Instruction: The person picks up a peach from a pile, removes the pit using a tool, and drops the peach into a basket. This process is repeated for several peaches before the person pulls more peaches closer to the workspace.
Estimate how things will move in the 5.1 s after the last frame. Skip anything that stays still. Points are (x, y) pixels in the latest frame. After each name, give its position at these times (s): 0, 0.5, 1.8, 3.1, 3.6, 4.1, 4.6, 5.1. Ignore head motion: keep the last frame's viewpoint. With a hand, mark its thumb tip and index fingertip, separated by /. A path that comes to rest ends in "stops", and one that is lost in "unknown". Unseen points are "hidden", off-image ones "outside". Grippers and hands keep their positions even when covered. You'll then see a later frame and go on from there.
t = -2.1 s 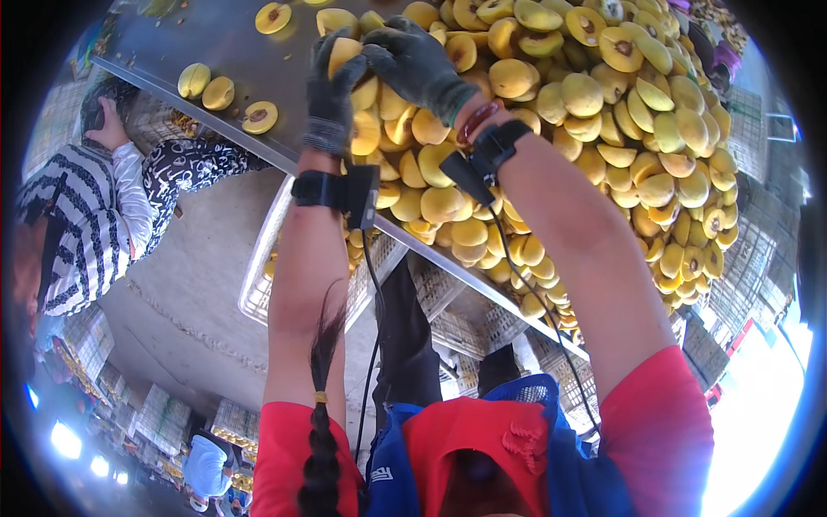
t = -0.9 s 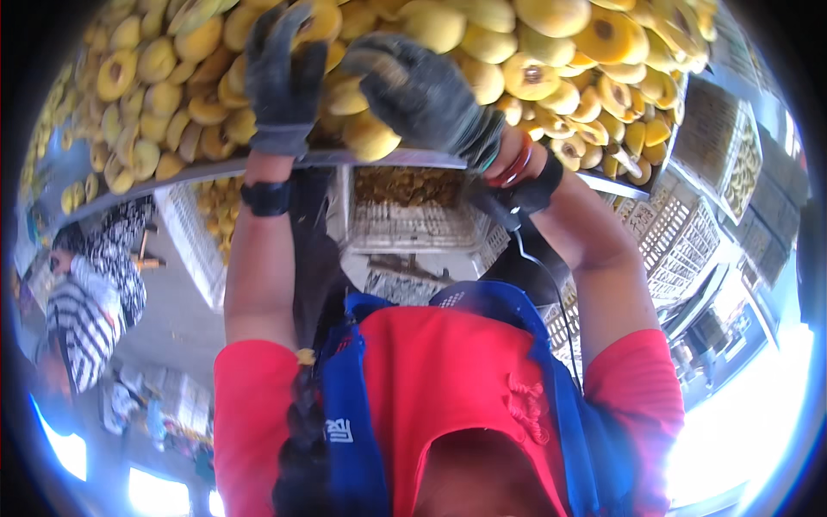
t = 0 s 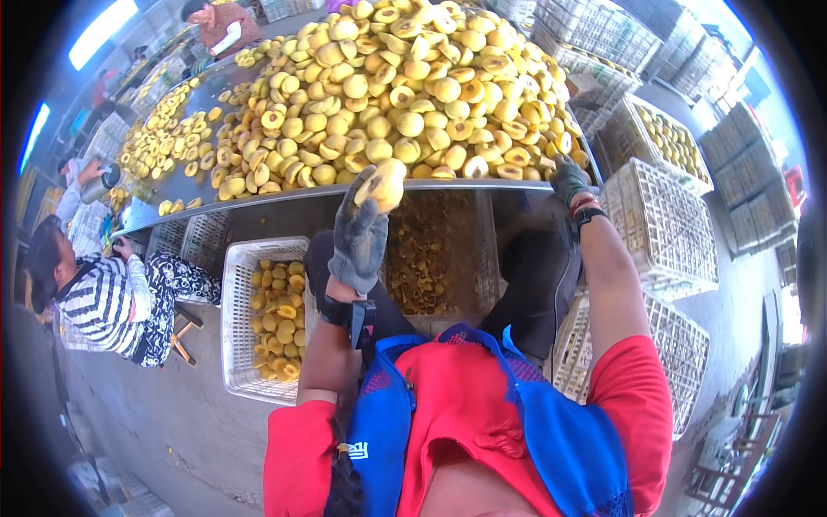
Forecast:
wooden-handled pitting tool: hidden hidden (467, 217) (458, 221) (442, 227) (441, 232) (440, 236) (451, 258)
yellow peach half: (382, 186) (411, 178) (412, 219) (407, 204) (422, 207) (428, 211) (426, 218) (434, 228)
left hand: (383, 199)/(378, 167) (394, 183)/(402, 160) (408, 219)/(414, 206) (414, 200)/(399, 189) (428, 210)/(408, 191) (439, 223)/(416, 194) (430, 217)/(415, 198) (436, 229)/(434, 208)
right hand: (556, 169)/(559, 156) (553, 166)/(552, 160) (449, 238)/(454, 220) (447, 234)/(453, 219) (436, 244)/(443, 229) (434, 244)/(439, 235) (434, 248)/(426, 236) (442, 264)/(431, 265)

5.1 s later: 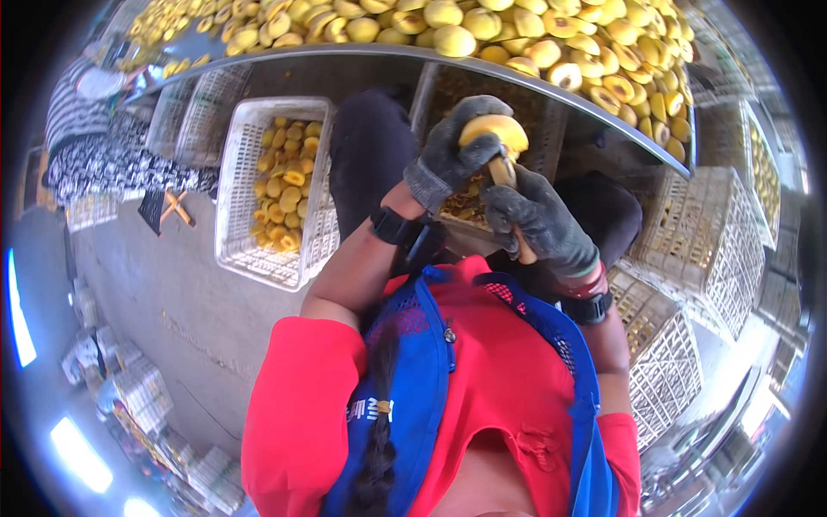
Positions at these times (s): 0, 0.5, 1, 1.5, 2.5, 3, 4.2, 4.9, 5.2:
wooden-handled pitting tool: (507, 185) (483, 202) (481, 188) (471, 166) (499, 159) (495, 134) (494, 130) (483, 150) (467, 146)
yellow peach half: (494, 136) (475, 158) (482, 143) (332, 130) hidden hidden hidden hidden hidden
yellow peach half: (454, 41) (454, 41) (454, 41) (454, 41) (457, 38) (478, 102) (476, 103) (475, 113) (468, 113)
left hand: (497, 138)/(500, 108) (473, 159)/(489, 137) (468, 131)/(484, 120) (290, 106)/(306, 110) (437, 18)/(457, 30) (459, 79)/(476, 77) (464, 93)/(467, 67) (434, 74)/(472, 83) (407, 78)/(466, 85)
right hand: (492, 191)/(476, 185) (476, 207)/(469, 221) (469, 190)/(464, 203) (459, 186)/(451, 177) (486, 180)/(488, 165) (487, 153)/(503, 132) (478, 149)/(490, 132) (470, 163)/(454, 155) (454, 165)/(444, 152)

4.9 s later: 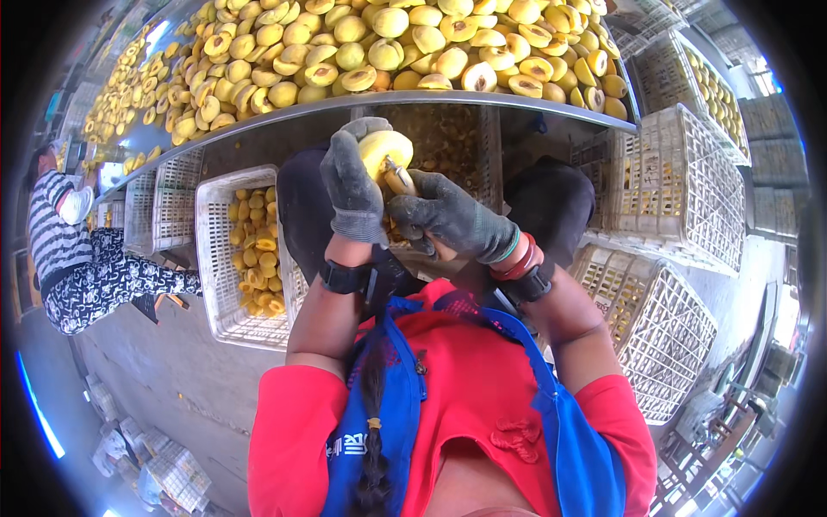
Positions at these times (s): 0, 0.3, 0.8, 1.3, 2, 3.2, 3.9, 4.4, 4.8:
wooden-handled pitting tool: (402, 185) (387, 186) (393, 205) (390, 197) (426, 188) (412, 195) (412, 190) (416, 191) (406, 175)
yellow peach half: (384, 154) (376, 158) (385, 173) (383, 160) (232, 227) hidden hidden hidden hidden
left hand: (331, 133)/(378, 123) (308, 146)/(372, 128) (334, 151)/(395, 144) (340, 125)/(398, 137) (226, 217)/(227, 213) (268, 230)/(265, 226) (289, 89)/(267, 88) (297, 92)/(281, 88) (298, 100)/(292, 87)
right hand: (390, 202)/(378, 197) (378, 209)/(368, 197) (384, 230)/(375, 222) (383, 221)/(374, 206) (416, 199)/(416, 192) (408, 206)/(410, 202) (407, 208)/(410, 197) (409, 206)/(414, 194) (402, 194)/(407, 183)

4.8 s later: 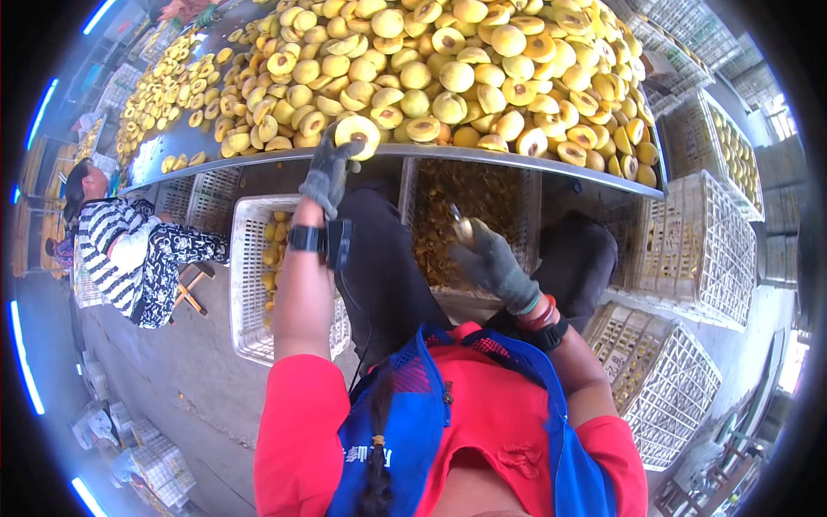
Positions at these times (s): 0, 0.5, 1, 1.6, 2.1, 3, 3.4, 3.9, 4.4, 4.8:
wooden-handled pitting tool: (463, 229) (462, 212) (470, 222) (469, 235) (463, 239) (457, 251) (468, 235) (476, 227) (483, 213) (480, 224)
yellow peach half: (357, 137) (444, 188) (463, 202) (465, 216) (459, 215) (456, 216) hidden hidden hidden hidden
yellow peach half: (423, 128) (423, 128) (423, 128) (423, 128) (423, 128) (423, 128) (423, 128) (422, 126) (448, 169) (464, 202)
left hand: (364, 138)/(356, 122) (433, 179)/(430, 152) (460, 201)/(442, 172) (465, 220)/(446, 181) (456, 218)/(443, 183) (426, 196)/(443, 180) (290, 198)/(273, 193) (429, 119)/(400, 107) (454, 160)/(454, 150) (445, 179)/(462, 172)
right hand: (457, 246)/(462, 236) (449, 227)/(460, 219) (459, 240)/(461, 229) (460, 258)/(449, 240) (454, 262)/(444, 252) (450, 268)/(444, 265) (461, 250)/(463, 243) (466, 238)/(466, 232) (473, 229)/(477, 220) (465, 238)/(472, 227)

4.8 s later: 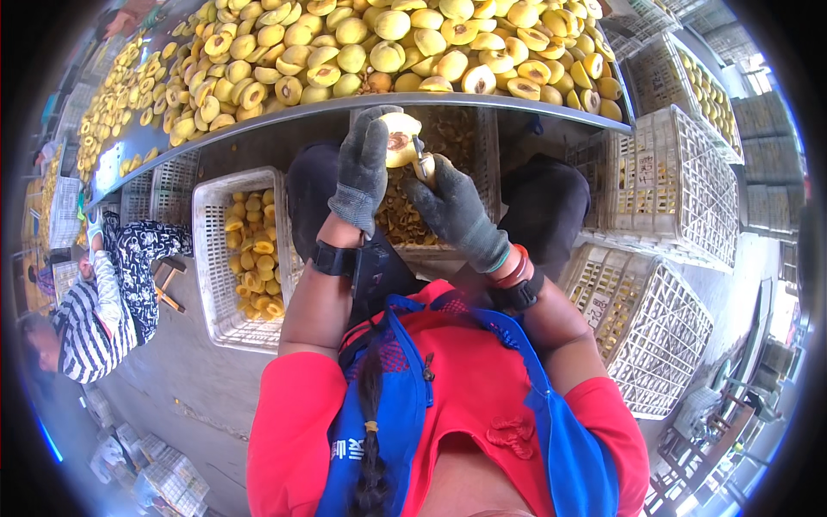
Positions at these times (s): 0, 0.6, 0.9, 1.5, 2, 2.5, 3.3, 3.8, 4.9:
wooden-handled pitting tool: (424, 164) (417, 171) (412, 172) (409, 202) (410, 186) (404, 198) (395, 164) (393, 172) (384, 198)
yellow peach half: (397, 140) (390, 142) (392, 144) (385, 162) hidden hidden hidden hidden hidden
yellow peach half: (288, 90) (288, 90) (288, 90) (288, 90) (288, 90) (285, 89) (364, 149) (372, 152) (285, 161)
left hand: (375, 119)/(397, 112) (390, 135)/(388, 115) (395, 140)/(388, 117) (380, 156)/(395, 136) (236, 156)/(214, 157) (335, 72)/(305, 78) (323, 123)/(372, 114) (334, 136)/(370, 122) (258, 147)/(281, 139)
right hand: (409, 181)/(416, 169) (405, 195)/(392, 183) (403, 188)/(393, 176) (404, 211)/(395, 216) (399, 205)/(393, 203) (395, 213)/(392, 201) (386, 183)/(400, 166) (376, 197)/(376, 172) (383, 227)/(379, 223)

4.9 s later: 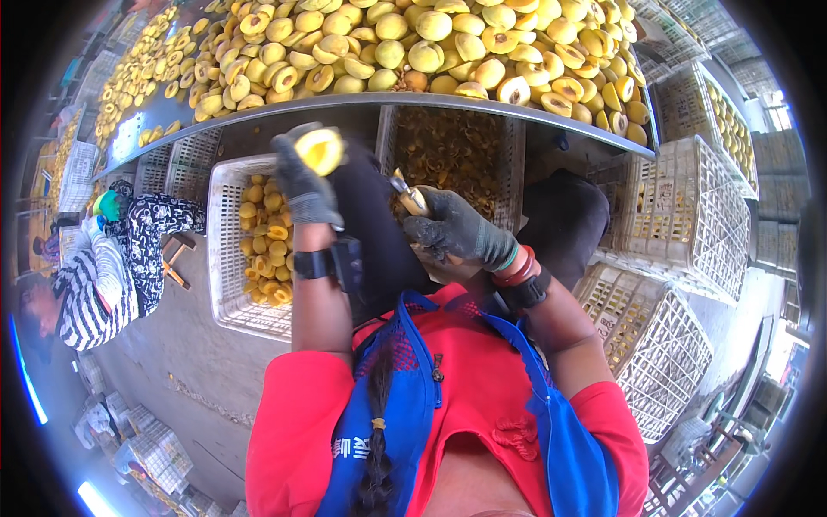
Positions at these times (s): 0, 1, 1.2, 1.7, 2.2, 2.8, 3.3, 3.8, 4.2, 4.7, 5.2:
wooden-handled pitting tool: (411, 199) (415, 185) (410, 158) (420, 164) (422, 168) (410, 181) (405, 193) (402, 213) (392, 213) (425, 186) (434, 188)
yellow peach half: (319, 79) (329, 79) (351, 104) (397, 147) (396, 154) (399, 157) (398, 166) (396, 182) (301, 168) hidden hidden
yellow peach half: hidden hidden (315, 86) (315, 86) (315, 86) (315, 86) (315, 86) (315, 86) (315, 86) (315, 85) (324, 70)
left hand: (287, 134)/(310, 129) (333, 73)/(311, 67) (344, 94)/(344, 85) (357, 134)/(388, 116) (355, 155)/(377, 119) (352, 151)/(394, 130) (355, 147)/(396, 138) (381, 164)/(409, 159) (266, 142)/(306, 143) (316, 76)/(295, 66) (334, 77)/(316, 62)
right hand: (408, 227)/(404, 224) (408, 200)/(415, 195) (403, 181)/(415, 169) (408, 183)/(419, 166) (409, 186)/(414, 170) (397, 206)/(400, 185) (394, 218)/(386, 210) (397, 237)/(393, 233) (387, 236)/(383, 225) (415, 200)/(415, 200) (425, 204)/(426, 200)

